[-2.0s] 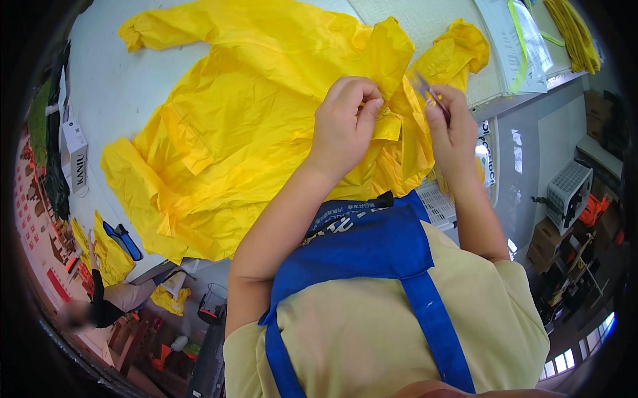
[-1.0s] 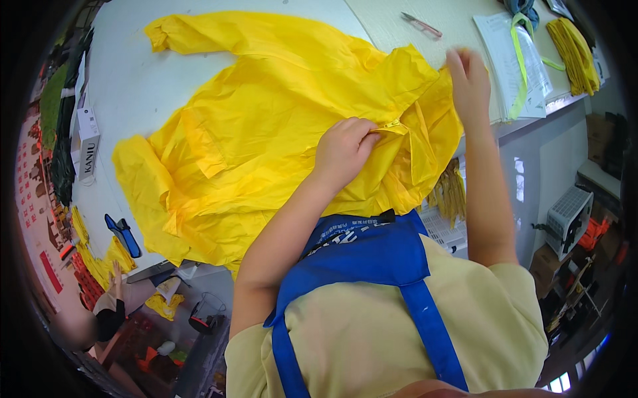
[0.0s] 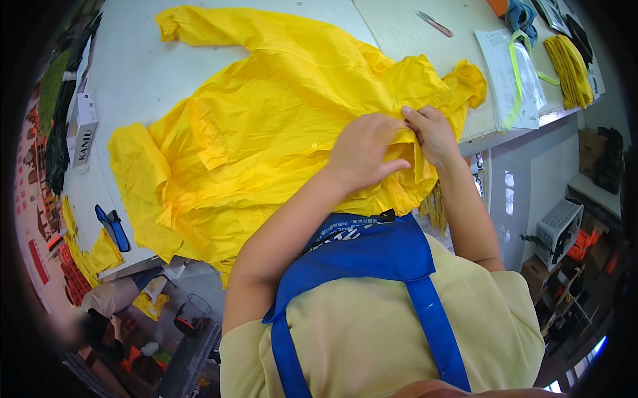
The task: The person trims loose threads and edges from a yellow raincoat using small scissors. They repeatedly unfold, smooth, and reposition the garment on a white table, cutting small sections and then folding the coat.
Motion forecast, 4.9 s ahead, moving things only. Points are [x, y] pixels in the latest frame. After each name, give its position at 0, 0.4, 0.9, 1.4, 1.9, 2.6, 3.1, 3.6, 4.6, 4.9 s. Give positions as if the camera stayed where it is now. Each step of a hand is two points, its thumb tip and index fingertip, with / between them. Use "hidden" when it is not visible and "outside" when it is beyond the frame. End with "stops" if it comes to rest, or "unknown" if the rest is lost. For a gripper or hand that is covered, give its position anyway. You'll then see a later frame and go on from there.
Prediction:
yellow raincoat: [289, 137] [262, 138] [238, 143] [246, 146] [284, 140] [288, 144] [259, 161] [231, 168] [204, 180] [202, 203]
left hand: [398, 139]/[392, 132] [404, 121]/[396, 119] [383, 125]/[373, 117] [327, 136]/[325, 129] [283, 159]/[281, 153] [286, 158]/[279, 154] [234, 192]/[230, 190] [203, 220]/[197, 214] [207, 223]/[212, 222] [195, 212]/[197, 207]
right hand: [406, 108]/[401, 111] [410, 123]/[406, 123] [414, 105]/[410, 98] [374, 116]/[372, 102] [386, 113]/[387, 107] [357, 125]/[361, 120] [371, 94]/[374, 88] [250, 178]/[251, 172] [233, 189]/[226, 177] [222, 221]/[214, 217]

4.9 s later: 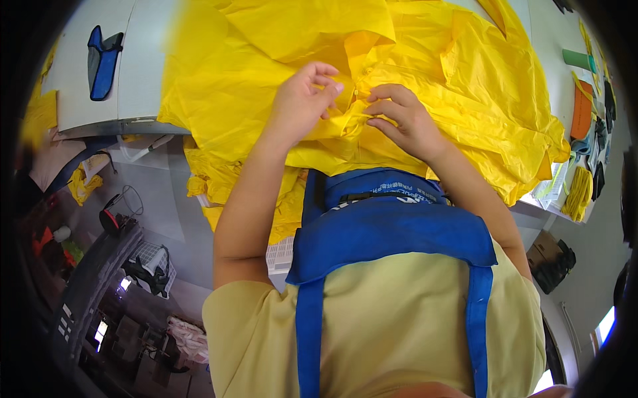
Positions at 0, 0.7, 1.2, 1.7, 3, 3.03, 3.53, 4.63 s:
yellow raincoat: [369, 85] [364, 88] [362, 79] [324, 76] [302, 67] [305, 67] [313, 80] [331, 44]
left hand: [347, 86]/[341, 81] [354, 86]/[333, 91] [372, 115]/[353, 104] [374, 100]/[352, 93] [321, 150]/[315, 140] [322, 152]/[318, 142] [262, 128]/[244, 122] [224, 86]/[165, 55]
right hand: [376, 123]/[374, 112] [369, 109]/[369, 99] [377, 107]/[380, 102] [385, 94]/[384, 91] [269, 123]/[247, 87] [270, 121]/[249, 98] [300, 149]/[280, 136] outside

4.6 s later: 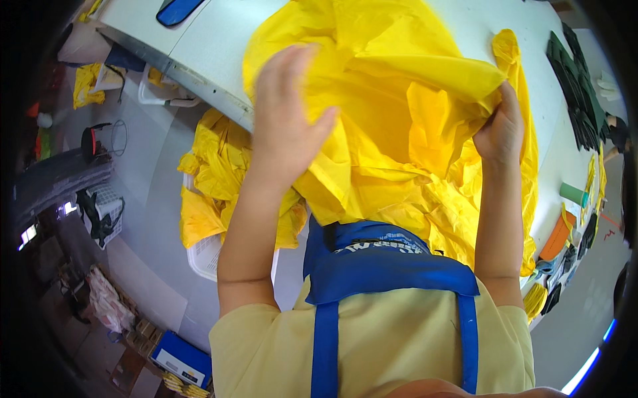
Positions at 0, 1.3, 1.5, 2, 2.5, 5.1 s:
yellow raincoat: [409, 124] [406, 140] [410, 142] [421, 150] [449, 155] hidden
left hand: [322, 107]/[309, 47] [388, 206]/[389, 199] [457, 217]/[463, 206] [401, 133]/[435, 109] [431, 104]/[428, 107] unknown
right hand: [502, 81]/[481, 66] [477, 122]/[493, 77] [422, 141]/[424, 99] [523, 151]/[521, 139] [572, 160]/[569, 151] unknown

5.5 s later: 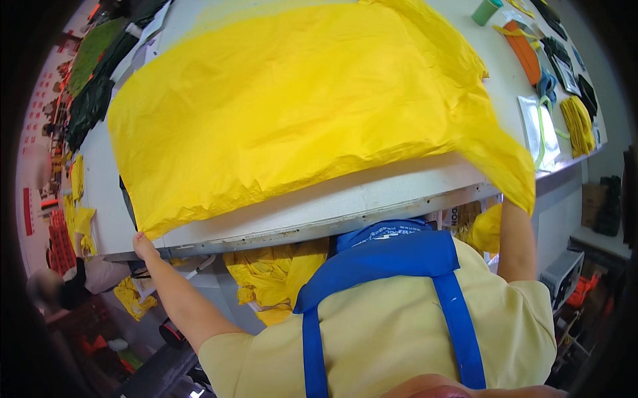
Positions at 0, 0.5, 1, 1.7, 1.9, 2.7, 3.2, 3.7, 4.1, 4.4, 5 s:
yellow raincoat: [309, 104] [350, 124] [335, 130] [312, 112] [306, 107] [278, 97] [285, 142] [305, 143] [319, 134] [333, 137] [334, 148]
left hand: [142, 233]/[140, 232] [419, 202]/[426, 178] [423, 220]/[435, 208] [182, 118]/[175, 128] [172, 126]/[170, 125] [115, 87]/[107, 79] [266, 174]/[243, 160] [315, 167]/[296, 154] [364, 137]/[362, 129] [392, 193]/[399, 184] [381, 200]/[384, 189]
right hand: [516, 135]/[511, 126] [501, 225]/[496, 216] [434, 147]/[435, 126] [405, 22]/[417, 19] [434, 20]/[440, 24] [486, 11]/[486, 11] [431, 64]/[432, 48] [378, 154]/[370, 125] [372, 118]/[385, 97] [405, 142]/[407, 125] [418, 149]/[417, 132]

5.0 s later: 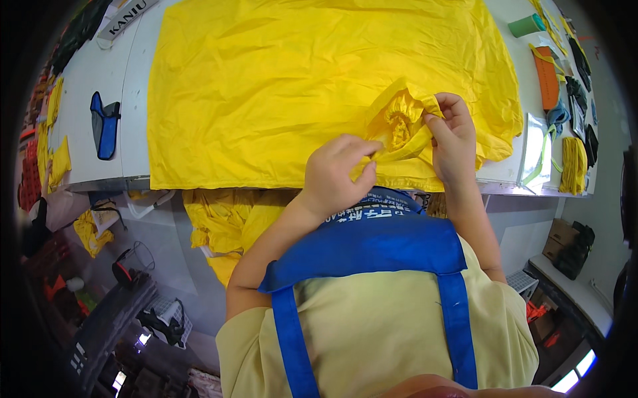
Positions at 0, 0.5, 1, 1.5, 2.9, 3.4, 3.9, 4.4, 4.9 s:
yellow raincoat: [329, 90] [323, 92] [328, 90] [345, 96] [320, 94] [330, 94] [356, 79] [335, 100] [389, 95]
left hand: [373, 162]/[380, 150] [366, 161]/[358, 123] [363, 143]/[359, 133] [289, 141]/[288, 130] [195, 180]/[188, 190] [163, 188]/[160, 187] [331, 100]/[331, 75] [379, 108]/[384, 87] [393, 30]/[393, 13]
right hand: [427, 116]/[431, 97] [422, 135]/[414, 126] [411, 146]/[408, 128] [425, 159]/[435, 140] [456, 184]/[451, 170] [486, 168]/[486, 169] [460, 81]/[464, 85] [462, 107]/[467, 104] [486, 44]/[486, 40]

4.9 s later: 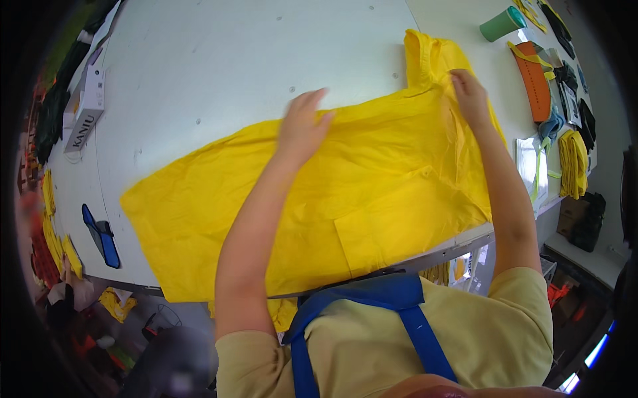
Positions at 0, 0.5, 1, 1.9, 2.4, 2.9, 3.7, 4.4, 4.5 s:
yellow raincoat: [344, 189] [376, 170] [362, 172] [374, 165] [370, 163] [315, 181] [304, 223] [325, 187] [324, 185]
left hand: [328, 116]/[323, 90] outside [248, 166]/[251, 158] [394, 83]/[388, 82] [401, 68]/[390, 65] [223, 151]/[205, 148] [340, 217]/[336, 202] [226, 172]/[223, 154] [227, 173]/[224, 154]
right hand: [451, 83]/[452, 76] [420, 130]/[418, 119] [426, 113]/[426, 96] [466, 171]/[460, 152] [480, 146]/[479, 143] [408, 131]/[408, 108] [408, 182]/[382, 161] [399, 111]/[405, 87] [406, 109]/[413, 85]

